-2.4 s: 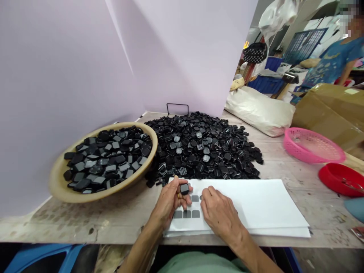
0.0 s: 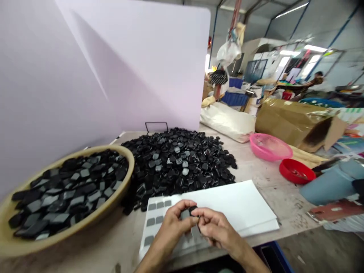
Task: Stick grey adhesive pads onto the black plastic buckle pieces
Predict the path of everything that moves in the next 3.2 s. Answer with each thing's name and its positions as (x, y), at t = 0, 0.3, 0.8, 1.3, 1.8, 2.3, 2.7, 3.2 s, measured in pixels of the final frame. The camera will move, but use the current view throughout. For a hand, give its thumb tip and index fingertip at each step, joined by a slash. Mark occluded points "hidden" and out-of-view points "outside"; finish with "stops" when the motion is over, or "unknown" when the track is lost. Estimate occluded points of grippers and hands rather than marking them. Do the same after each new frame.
small metal tweezers: hidden hidden (201, 216) (200, 218) (196, 223) (193, 228) (190, 232) (191, 228)
black plastic buckle piece: (193, 210) (194, 215) (194, 218) (195, 220) (169, 215) (171, 216) hidden hidden
grey adhesive pad: hidden (195, 234) (192, 217) (194, 218) hidden hidden hidden hidden
grey adhesive pad: hidden hidden hidden hidden (190, 227) (187, 231) (185, 235) (186, 230)
left hand: (199, 220)/(195, 206) (200, 223)/(197, 208) (198, 228)/(196, 211) (196, 216)/(196, 217) (177, 214)/(176, 212) (178, 217)/(180, 218) (99, 177)/(100, 167) (137, 209)/(140, 210)
right hand: (200, 229)/(190, 217) (203, 229)/(192, 217) (206, 218)/(197, 216) (202, 220)/(195, 222) (196, 226)/(193, 232) (184, 238)/(184, 242) (192, 230)/(192, 239) (193, 225)/(192, 233)

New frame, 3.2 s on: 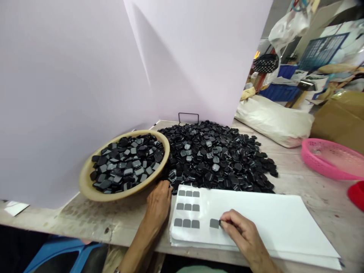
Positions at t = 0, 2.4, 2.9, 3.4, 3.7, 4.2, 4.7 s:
small metal tweezers: (221, 223) outside (328, 224) (287, 235) (217, 232) (229, 243) (240, 221)
black plastic buckle piece: hidden hidden (159, 189) (162, 203) (200, 214) (221, 223) (221, 217)
grey adhesive pad: (214, 223) outside (320, 205) (275, 212) (209, 231) (221, 244) (224, 213)
right hand: (223, 221)/(221, 228) outside unknown

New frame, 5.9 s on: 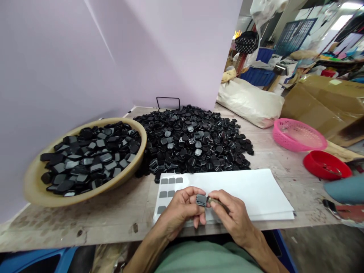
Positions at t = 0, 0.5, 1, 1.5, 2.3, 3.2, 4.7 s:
small metal tweezers: (217, 202) (217, 205) (216, 202) (216, 201) (212, 201) hidden (197, 188)
black plastic buckle piece: (201, 200) (201, 203) (201, 201) (200, 199) (200, 198) (171, 190) hidden
grey adhesive pad: hidden hidden hidden hidden hidden (187, 193) (193, 188)
left hand: (206, 211)/(206, 196) (205, 214)/(206, 198) (204, 211)/(203, 195) (204, 209)/(203, 193) (203, 197)/(203, 194) (174, 189)/(176, 187) (155, 183)/(161, 178)
right hand: (215, 203)/(208, 200) (214, 206)/(206, 204) (215, 204)/(207, 201) (214, 202)/(205, 198) (210, 201)/(201, 201) (193, 196)/(189, 198) (199, 189)/(197, 192)

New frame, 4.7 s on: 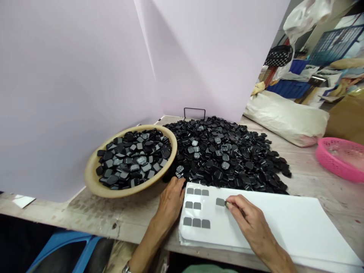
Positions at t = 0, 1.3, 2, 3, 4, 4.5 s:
small metal tweezers: (227, 203) (233, 205) (234, 249) (244, 228) (228, 198) (229, 200)
grey adhesive pad: (220, 202) (226, 203) (225, 252) (226, 218) hidden hidden
left hand: (182, 189)/(187, 185) (182, 189)/(184, 193) (236, 234)/(230, 212) (236, 233)/(229, 214) (202, 203)/(205, 206) (202, 212)/(211, 216)
right hand: (230, 205)/(226, 208) (236, 205)/(233, 208) (238, 247)/(220, 220) (241, 225)/(230, 219) (233, 198)/(228, 199) (215, 193)/(214, 196)

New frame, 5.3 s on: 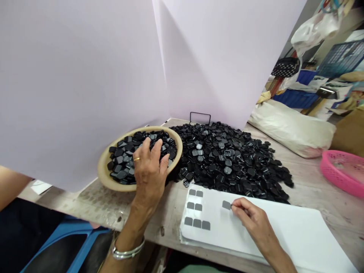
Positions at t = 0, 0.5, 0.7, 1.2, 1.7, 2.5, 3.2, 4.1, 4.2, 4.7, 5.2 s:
small metal tweezers: (233, 207) (234, 209) (233, 215) (237, 240) (239, 236) (244, 223) (243, 227) (206, 193) (205, 193) (213, 199) (223, 208)
grey adhesive pad: (226, 205) (229, 207) (227, 213) (230, 240) (232, 235) (229, 215) (227, 217) hidden hidden hidden hidden
grey adhesive pad: (200, 194) (200, 194) (200, 194) (200, 194) (200, 194) (200, 194) (200, 194) (200, 194) (200, 194) (203, 189) (217, 206)
left hand: (170, 158)/(167, 145) (189, 175)/(191, 178) (200, 181)/(201, 188) (230, 208)/(227, 212) (234, 226)/(230, 210) (235, 231)/(232, 213) (234, 231)/(231, 213) (195, 215)/(204, 220) (194, 216)/(203, 220) (194, 204)/(198, 207) (184, 192)/(186, 190)
right hand: (233, 206)/(234, 212) (236, 208)/(235, 215) (236, 215)/(228, 204) (241, 243)/(227, 215) (243, 236)/(230, 219) (243, 224)/(235, 218) (242, 226)/(231, 219) (212, 195)/(209, 197) (210, 195)/(208, 197) (211, 189)/(210, 195) (227, 210)/(222, 212)

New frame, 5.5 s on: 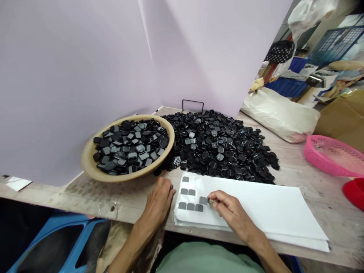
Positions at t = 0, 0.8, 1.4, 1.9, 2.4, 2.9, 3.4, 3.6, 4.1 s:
small metal tweezers: (210, 201) (225, 204) (229, 209) (229, 212) (232, 195) (211, 207) (213, 208) (214, 208) (217, 209)
black plastic buckle piece: hidden (188, 195) (200, 204) (202, 204) hidden hidden hidden hidden hidden
black plastic buckle piece: (181, 180) (200, 194) (212, 205) (212, 206) hidden hidden hidden hidden hidden
grey adhesive pad: hidden (188, 194) (200, 203) (202, 204) hidden hidden hidden hidden hidden
grey adhesive pad: (203, 200) (216, 201) (213, 203) (212, 204) hidden hidden hidden hidden hidden
grey adhesive pad: (199, 208) (199, 208) (199, 208) (199, 208) (199, 208) (199, 208) (199, 208) (200, 215) (212, 209)
left hand: (171, 189)/(171, 192) (204, 196)/(204, 187) (218, 216)/(219, 200) (220, 213)/(219, 200) (182, 165)/(185, 163) (199, 206)/(200, 181) (199, 217)/(201, 191) (198, 221)/(201, 193) (176, 185)/(178, 175)
right hand: (215, 203)/(209, 205) (228, 205)/(221, 205) (227, 208)/(217, 204) (228, 210)/(216, 205) (235, 200)/(228, 194) (218, 208)/(214, 213) (209, 209)/(207, 212) (207, 210)/(208, 216) (219, 206)/(218, 215)

